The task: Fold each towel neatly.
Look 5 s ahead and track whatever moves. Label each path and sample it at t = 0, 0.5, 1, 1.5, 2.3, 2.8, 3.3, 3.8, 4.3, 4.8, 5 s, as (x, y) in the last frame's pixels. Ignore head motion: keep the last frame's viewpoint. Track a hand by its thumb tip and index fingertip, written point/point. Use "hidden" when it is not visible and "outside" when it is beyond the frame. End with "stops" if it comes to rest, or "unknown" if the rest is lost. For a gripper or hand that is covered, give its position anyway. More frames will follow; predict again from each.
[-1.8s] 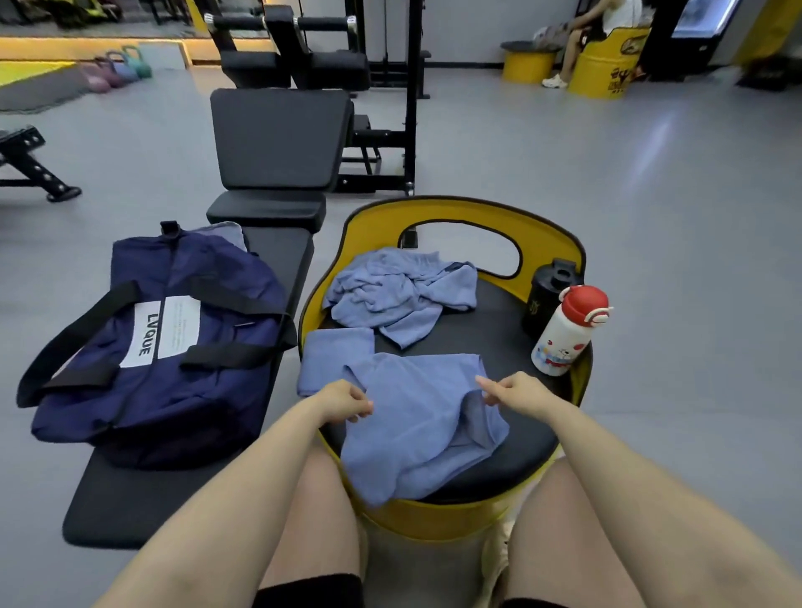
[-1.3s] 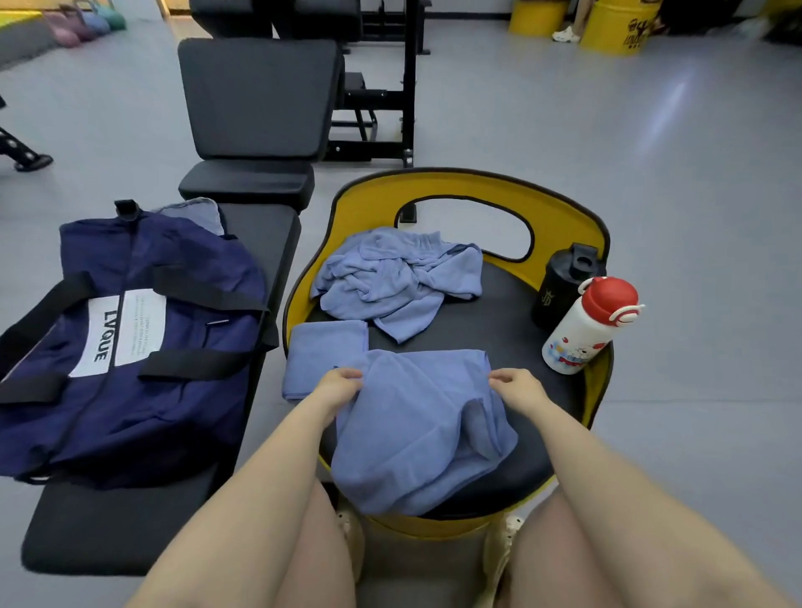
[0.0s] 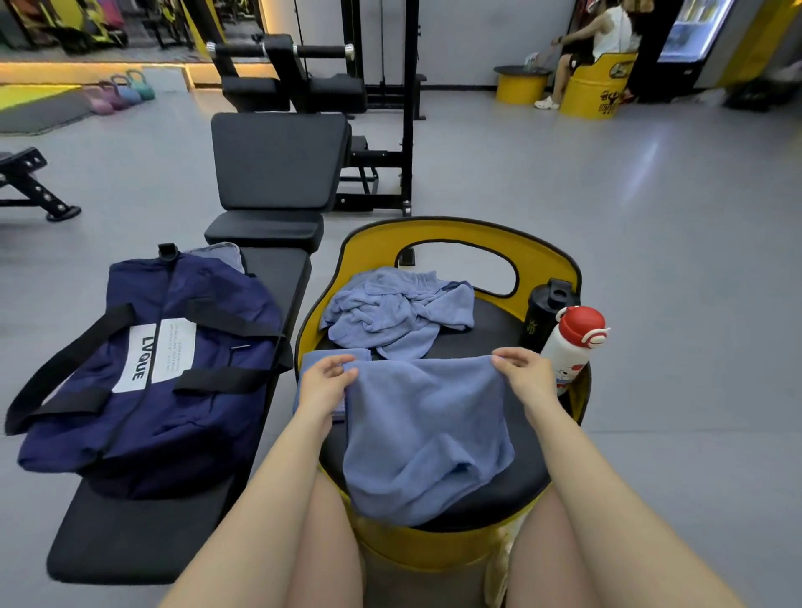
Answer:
blue towel: (426, 432) (421, 341) (414, 306) (442, 260) (448, 235) (461, 246) (459, 265) (464, 282) (452, 286) (450, 332) (457, 367)
left hand: (355, 371)/(354, 360) (306, 278)/(307, 269) (276, 162)/(264, 130) (232, 38)/(220, 20) (209, 29)/outside (219, 73)/(199, 36) (234, 108)/(225, 80) (255, 131)/(246, 107) (240, 120)/(238, 114) (257, 184)/(255, 184) (278, 217)/(277, 217)
right hand: (494, 357)/(491, 352) (533, 273)/(534, 271) (573, 190)/(582, 159) (699, 85)/(698, 57) (737, 45)/(742, 2) (716, 54)/(729, 5) (695, 108)/(713, 69) (682, 133)/(697, 95) (684, 140)/(687, 115) (662, 205)/(663, 192) (649, 235)/(649, 226)

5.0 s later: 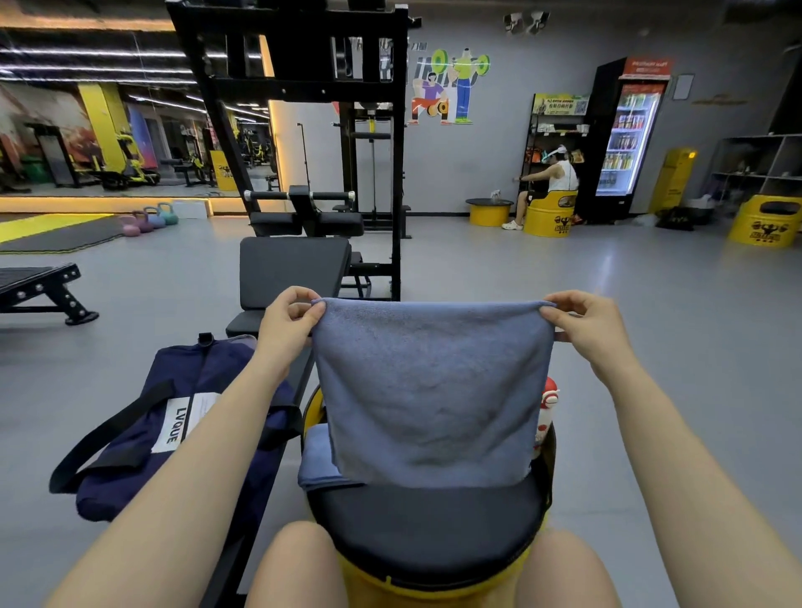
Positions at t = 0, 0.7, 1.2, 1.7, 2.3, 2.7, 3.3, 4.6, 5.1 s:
blue towel: (432, 392) (423, 456) (421, 483) (419, 492) (420, 499) (422, 487) (421, 458) (434, 497) (433, 505)
left hand: (321, 302)/(322, 301) (343, 405)/(347, 401) (340, 469)/(343, 469) (346, 510)/(350, 511) (358, 464)/(345, 465) (355, 454)/(349, 456) (357, 434)/(357, 435) (364, 520)/(358, 458) (365, 506)/(352, 475)
right hand: (542, 309)/(539, 304) (502, 408)/(497, 405) (497, 474)/(493, 472) (503, 513)/(493, 516) (482, 478)/(488, 479) (484, 456)/(484, 458) (482, 424)/(479, 427) (496, 495)/(495, 459) (497, 477)/(504, 460)

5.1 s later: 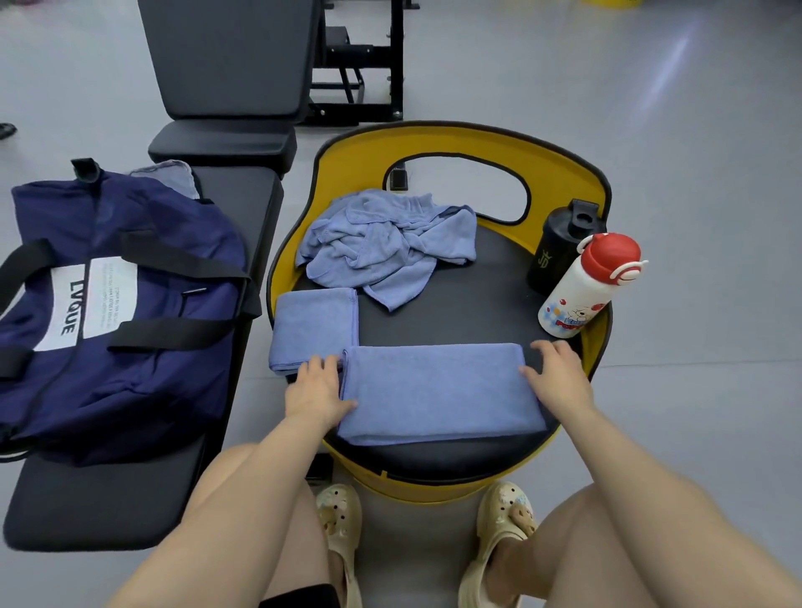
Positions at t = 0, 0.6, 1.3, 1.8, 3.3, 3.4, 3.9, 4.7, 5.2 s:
blue towel: (439, 394) (434, 395) (434, 395) (438, 397) (480, 393) (482, 396) (475, 396) (474, 397) (445, 392)
left hand: (353, 398)/(336, 360) (426, 381)/(416, 351) (368, 395)/(357, 365) (355, 388)/(354, 394) (469, 401)/(459, 363) (475, 407)/(462, 366) (468, 382)/(461, 347) (446, 382)/(426, 368) (406, 373)/(400, 373)
right hand: (524, 364)/(534, 342) (436, 388)/(435, 359) (483, 386)/(494, 355) (446, 397)/(453, 363) (524, 381)/(519, 377) (527, 384)/(523, 379) (488, 393)/(489, 378) (511, 379)/(532, 364) (476, 376)/(481, 379)

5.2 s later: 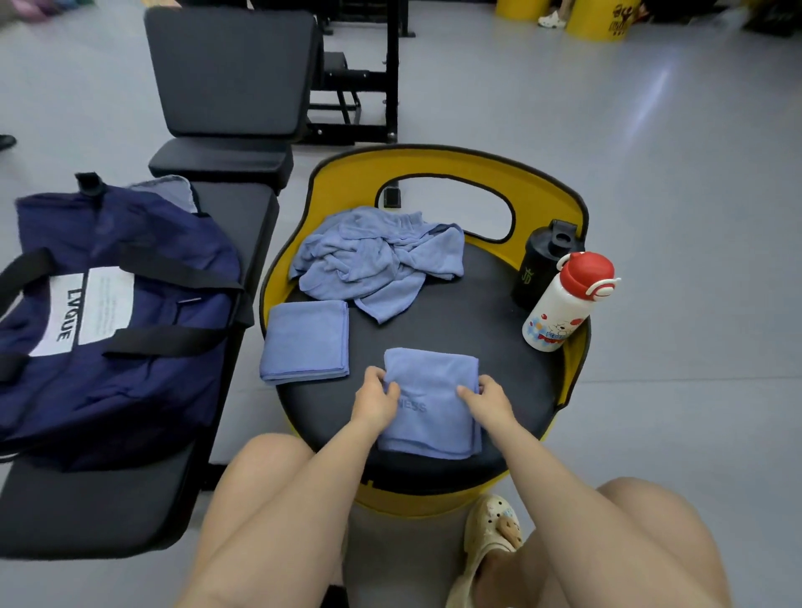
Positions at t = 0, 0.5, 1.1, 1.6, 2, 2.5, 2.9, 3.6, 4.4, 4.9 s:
blue towel: (430, 402) (338, 338) (300, 327) (307, 319) stops
blue towel: (378, 252) (378, 252) (378, 252) (378, 252) (378, 252) (378, 252) (374, 240) (402, 189) (451, 30) (482, 6)
left hand: (392, 383)/(386, 383) (297, 326)/(292, 326) (260, 333)/(256, 316) (298, 331)/(283, 305) (304, 324)/(290, 296) (334, 269)/(336, 241) (354, 226)/(352, 222) (365, 106)/(373, 108) outside unknown
right hand: (460, 387)/(465, 390) (372, 324)/(380, 324) (326, 317)/(338, 316) (318, 327)/(332, 301) (323, 321)/(338, 297) (362, 263)/(362, 238) (373, 235)/(373, 224) (420, 146)/(414, 149) outside unknown

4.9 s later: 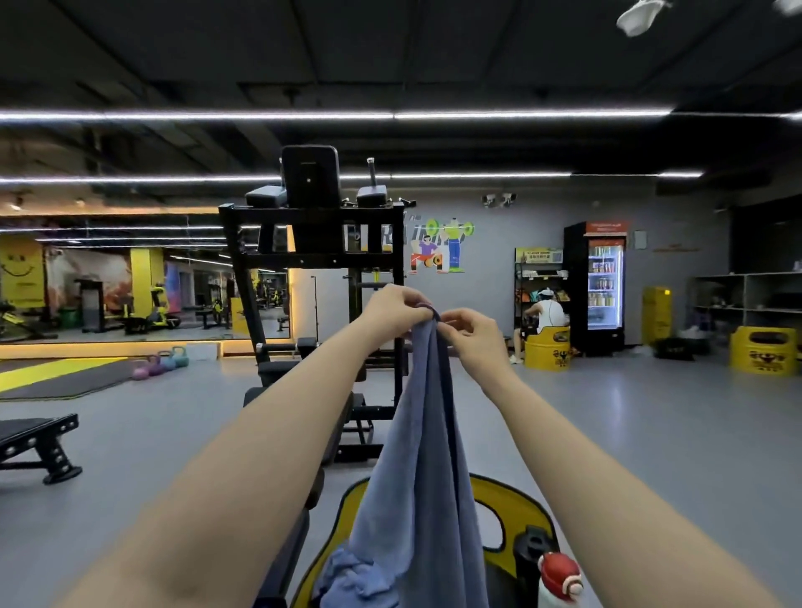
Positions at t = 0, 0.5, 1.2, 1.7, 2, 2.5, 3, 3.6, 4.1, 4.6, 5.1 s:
blue towel: (426, 464) (427, 458) (427, 471) (418, 490) (431, 507) (442, 566) outside outside outside outside outside
left hand: (430, 309)/(434, 311) (413, 326)/(415, 321) (380, 352)/(387, 348) (328, 341)/(337, 339) (326, 341)/(325, 346) (362, 349)/(363, 354) (387, 401)/(389, 405) (374, 466)/(375, 468) (359, 499)/(366, 494) outside outside
right hand: (436, 323)/(433, 320) (451, 298)/(445, 299) (459, 296)/(456, 294) (498, 300)/(495, 298) (520, 316)/(518, 313) (533, 357)/(527, 356) (537, 405)/(531, 402) (527, 474)/(522, 468) (486, 492)/(481, 491) outside outside

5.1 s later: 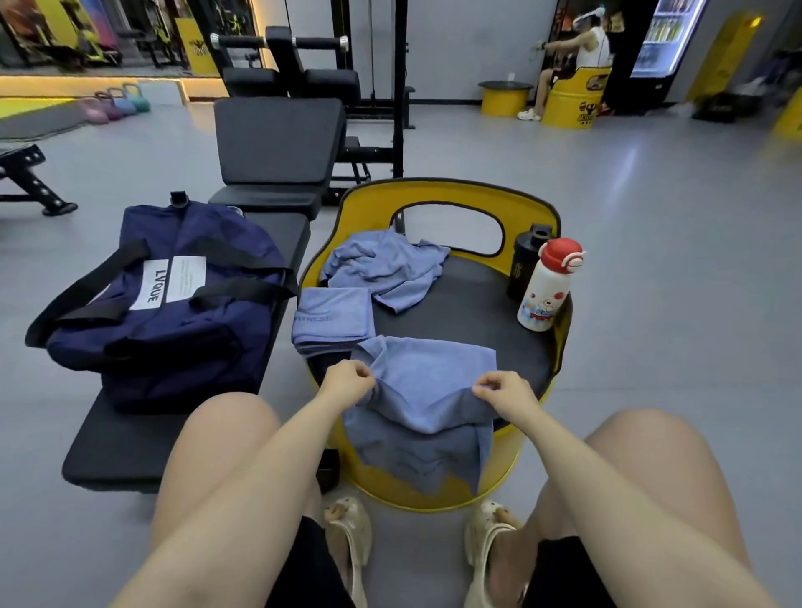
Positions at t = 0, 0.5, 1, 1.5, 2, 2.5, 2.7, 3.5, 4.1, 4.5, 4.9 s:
blue towel: (424, 395) (422, 405) (424, 401) (426, 397) (426, 390) (428, 360) (428, 368) (423, 303) (428, 296) (437, 293) (440, 311)
left hand: (365, 382)/(374, 387) (378, 433)/(379, 438) (355, 338)/(360, 336) (368, 334)/(377, 339) (368, 318)/(367, 311) (343, 290)/(341, 281) (343, 296)/(342, 285) (329, 226)/(324, 209) (321, 217)/(313, 198) (314, 215)/(309, 201) (304, 212)/(303, 206)
right hand: (475, 387)/(473, 393) (466, 434)/(465, 434) (489, 336)/(492, 341) (480, 339)/(488, 345) (475, 349)/(492, 348) (518, 290)/(517, 282) (522, 310)/(514, 294) (528, 239)/(531, 225) (547, 232)/(548, 220) (567, 220)/(566, 210) (579, 228)/(578, 222)

